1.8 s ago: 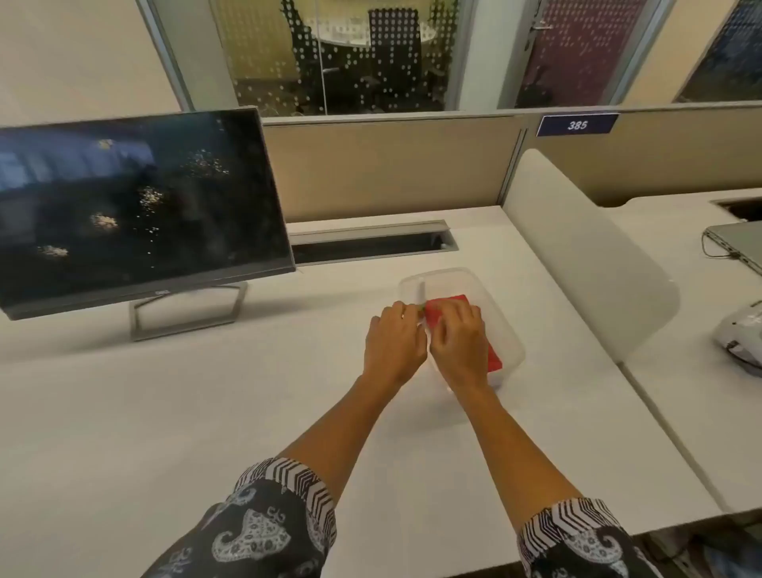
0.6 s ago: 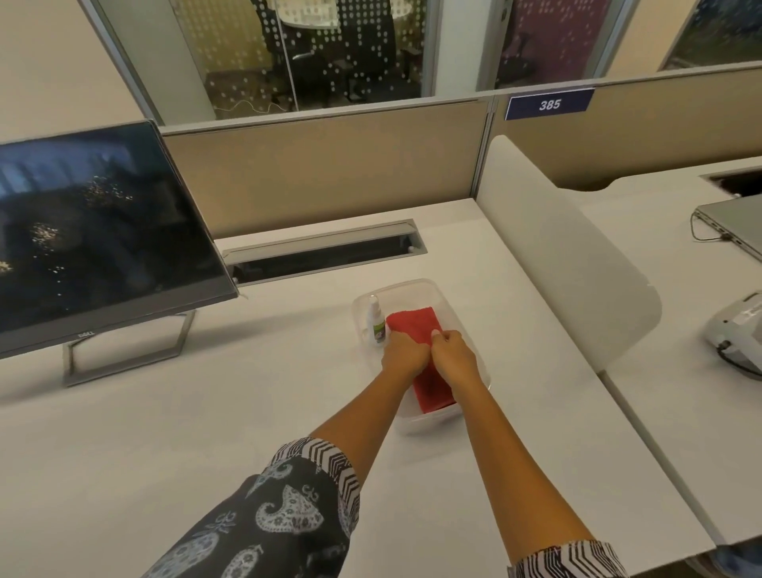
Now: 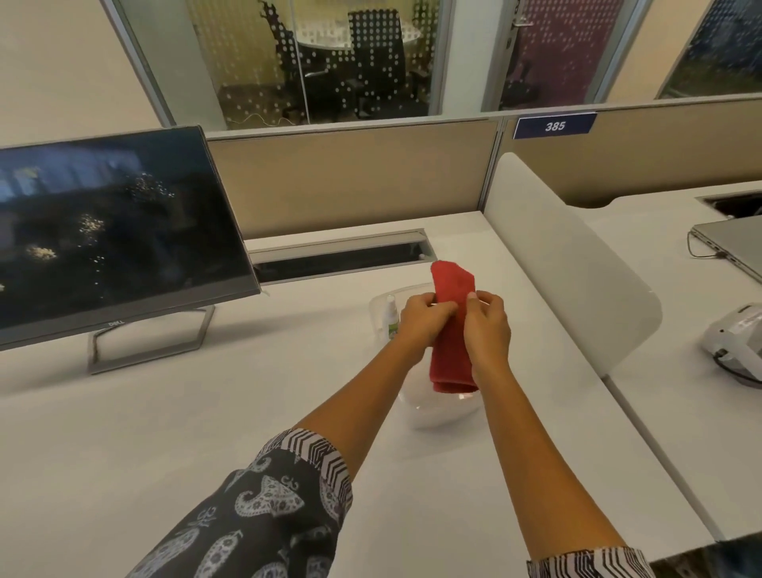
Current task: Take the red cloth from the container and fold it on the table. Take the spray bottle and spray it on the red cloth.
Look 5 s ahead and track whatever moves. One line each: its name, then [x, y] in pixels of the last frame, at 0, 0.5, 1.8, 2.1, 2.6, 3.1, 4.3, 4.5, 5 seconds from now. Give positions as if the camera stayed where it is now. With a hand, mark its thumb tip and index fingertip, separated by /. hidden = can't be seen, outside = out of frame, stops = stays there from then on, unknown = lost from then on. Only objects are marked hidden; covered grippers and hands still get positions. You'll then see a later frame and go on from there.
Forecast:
red cloth: [454, 327] [370, 313] [253, 427] stops
small white spray bottle: [392, 319] [392, 319] [392, 319] [392, 319] [392, 319] [383, 314] [293, 329] [293, 334] [314, 359]
small clear bottle cap: [389, 299] [389, 299] [389, 299] [389, 299] [389, 299] [382, 298] [283, 303] [279, 306] [250, 297]
left hand: [455, 303]/[452, 300] [355, 295]/[358, 283] [254, 440]/[233, 390] [257, 415]/[222, 388] [309, 354]/[302, 340] [357, 313]/[350, 302] [272, 291]/[288, 290] [265, 293]/[278, 293] [256, 286]/[263, 294]
right hand: [471, 292]/[474, 293] [390, 281]/[394, 286] [270, 397]/[285, 380] [290, 371]/[295, 355] [382, 326]/[392, 315] [367, 321]/[383, 308] [266, 331]/[280, 330] [261, 335]/[283, 324] [288, 363]/[305, 354]

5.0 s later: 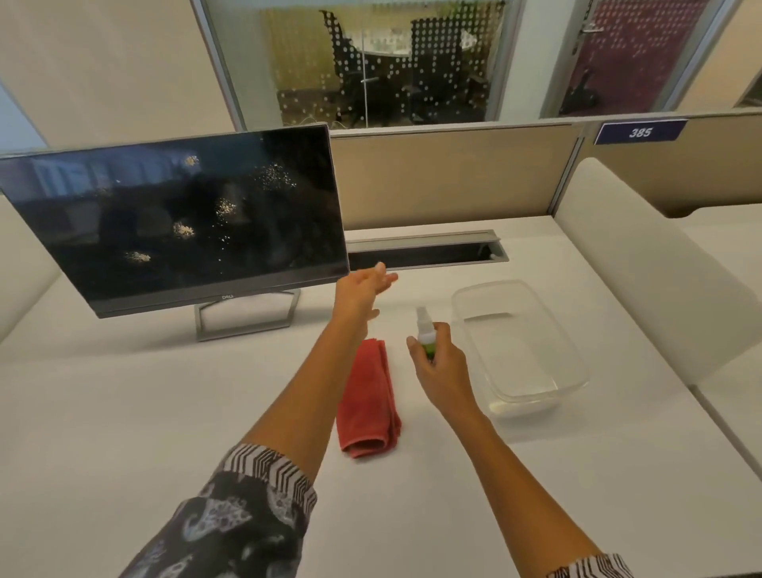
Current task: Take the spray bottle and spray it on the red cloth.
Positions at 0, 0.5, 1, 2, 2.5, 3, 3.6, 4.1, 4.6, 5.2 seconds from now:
small white spray bottle: [426, 337] [462, 343] [465, 356] [371, 360] [350, 371] [338, 381] [320, 378] [329, 375] [336, 366] [343, 363]
small clear bottle cap: [379, 277] [442, 382] [457, 412] [464, 413] stops
left hand: [386, 267]/[389, 275] [460, 386]/[456, 386] [467, 411]/[456, 397] [362, 334]/[359, 329] [343, 342]/[340, 340] [326, 352]/[329, 350] [308, 348]/[306, 347] [317, 344]/[318, 343] [326, 334]/[322, 337] [336, 336]/[341, 338]
right hand: [408, 337]/[421, 331] [446, 337]/[462, 309] [448, 352]/[462, 324] [354, 362]/[366, 330] [330, 368]/[359, 344] [321, 381]/[344, 358] [302, 380]/[326, 359] [310, 375]/[339, 352] [322, 364]/[346, 336] [322, 356]/[339, 324]

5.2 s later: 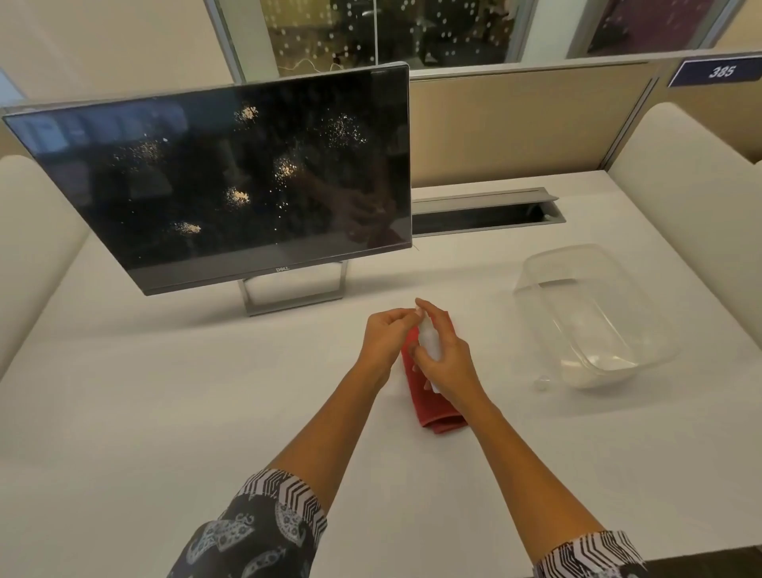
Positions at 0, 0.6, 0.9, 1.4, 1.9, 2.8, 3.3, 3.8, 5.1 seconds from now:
small white spray bottle: [429, 341] [431, 346] [438, 346] [445, 357] [449, 385] [449, 375] [479, 362] [454, 363] [443, 366]
left hand: [418, 313]/[426, 315] [386, 304]/[404, 315] [381, 318]/[392, 318] [413, 366]/[393, 333] [418, 379]/[397, 341] [414, 385]/[397, 346] [408, 374]/[398, 339] [434, 404]/[402, 343] [432, 408]/[399, 344]
right hand: [406, 334]/[419, 299] [409, 340]/[430, 302] [423, 339]/[435, 309] [433, 349]/[433, 329] [428, 369]/[429, 350] [434, 350]/[468, 310] [482, 326]/[507, 311] [443, 357]/[445, 321] [422, 356]/[426, 332]

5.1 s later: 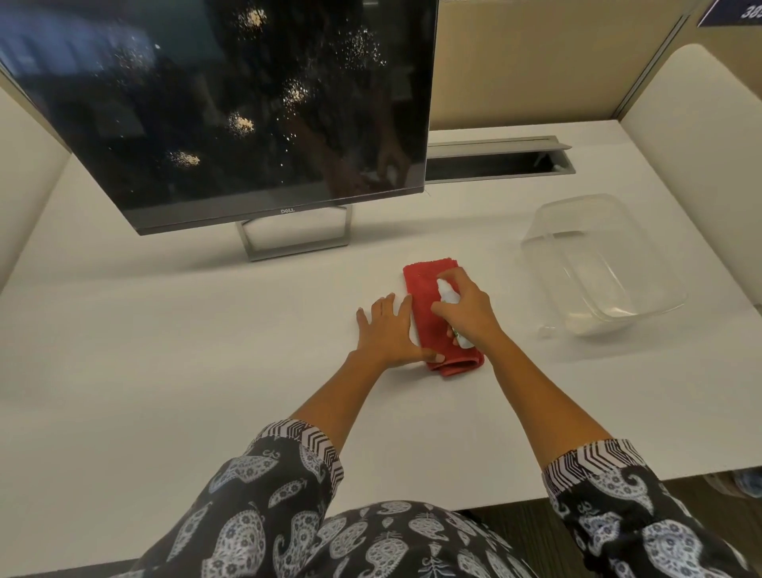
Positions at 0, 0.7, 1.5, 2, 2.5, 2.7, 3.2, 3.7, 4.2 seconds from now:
small white spray bottle: [455, 312] [464, 315] [477, 338] [480, 352] [481, 357] [483, 355] [482, 350] [506, 334] [546, 336]
left hand: [442, 352]/[408, 292] [438, 349]/[405, 286] [447, 359]/[422, 295] [451, 365]/[423, 300] [450, 366]/[422, 304] [451, 367]/[423, 305] [453, 366]/[423, 303] [456, 362]/[424, 303] [456, 353]/[425, 304]
right hand: [435, 303]/[439, 279] [447, 305]/[452, 282] [461, 333]/[465, 313] [464, 351]/[466, 329] [469, 359]/[469, 332] [473, 361]/[470, 329] [473, 351]/[474, 323] [495, 339]/[511, 302] [529, 331]/[564, 308]

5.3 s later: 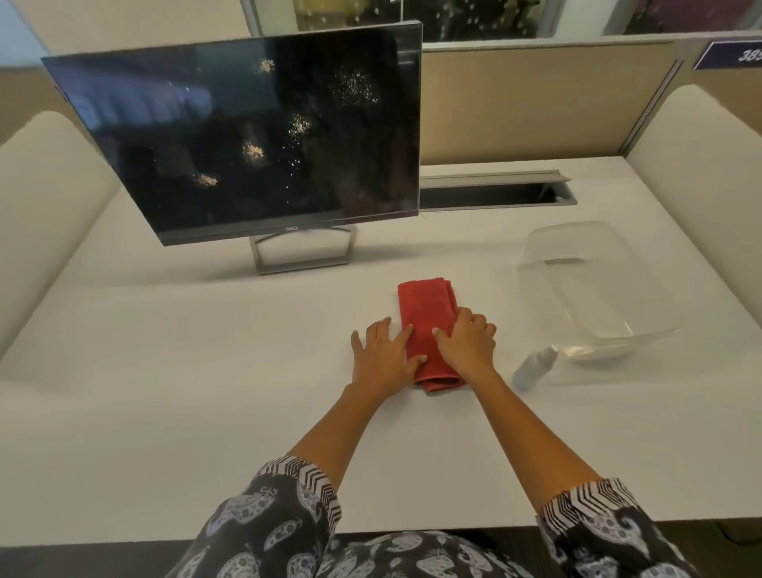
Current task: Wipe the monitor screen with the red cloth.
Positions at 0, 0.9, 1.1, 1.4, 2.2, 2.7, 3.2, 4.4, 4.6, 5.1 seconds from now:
red cloth: [430, 334] [387, 312] [369, 287] [348, 232] [384, 96] [368, 100] [365, 106] [371, 117] [369, 195] [397, 107]
left hand: [423, 351]/[407, 320] [362, 331]/[363, 294] [344, 307]/[340, 270] [295, 257]/[302, 222] [288, 47]/outside [293, 45]/[297, 11] [292, 55]/[299, 15] [300, 74]/[302, 15] stops
right hand: [434, 325]/[458, 312] [368, 294]/[379, 288] [345, 264]/[369, 261] [323, 208]/[358, 203] [355, 84]/[397, 53] [358, 62]/[374, 54] [325, 87]/[352, 53] [335, 113]/[347, 71] [342, 197]/[354, 161] [365, 93]/[380, 45]

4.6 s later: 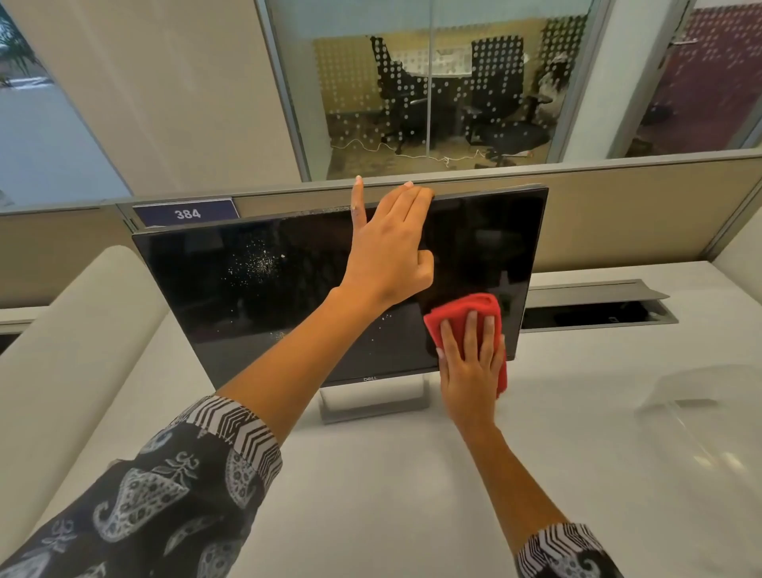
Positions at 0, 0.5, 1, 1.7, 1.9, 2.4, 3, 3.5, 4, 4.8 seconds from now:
red cloth: [467, 340] [516, 263] [512, 223] [446, 230] [400, 238] [314, 248] [314, 272] [440, 251] [383, 289] [317, 330]
left hand: [421, 246]/[429, 189] [424, 248]/[427, 189] [412, 239]/[403, 168] [196, 260]/[182, 209] [195, 265]/[185, 214] [186, 267]/[183, 220] [183, 267]/[186, 220] [183, 270]/[185, 221] [185, 269]/[187, 220] [174, 282]/[163, 216]
right hand: [441, 347]/[460, 313] [483, 252]/[512, 213] [483, 183]/[501, 161] [419, 188]/[433, 175] [372, 195]/[384, 182] [262, 223]/[270, 209] [281, 287]/[275, 250] [413, 243]/[449, 216] [355, 275]/[388, 255] [302, 342]/[281, 314]

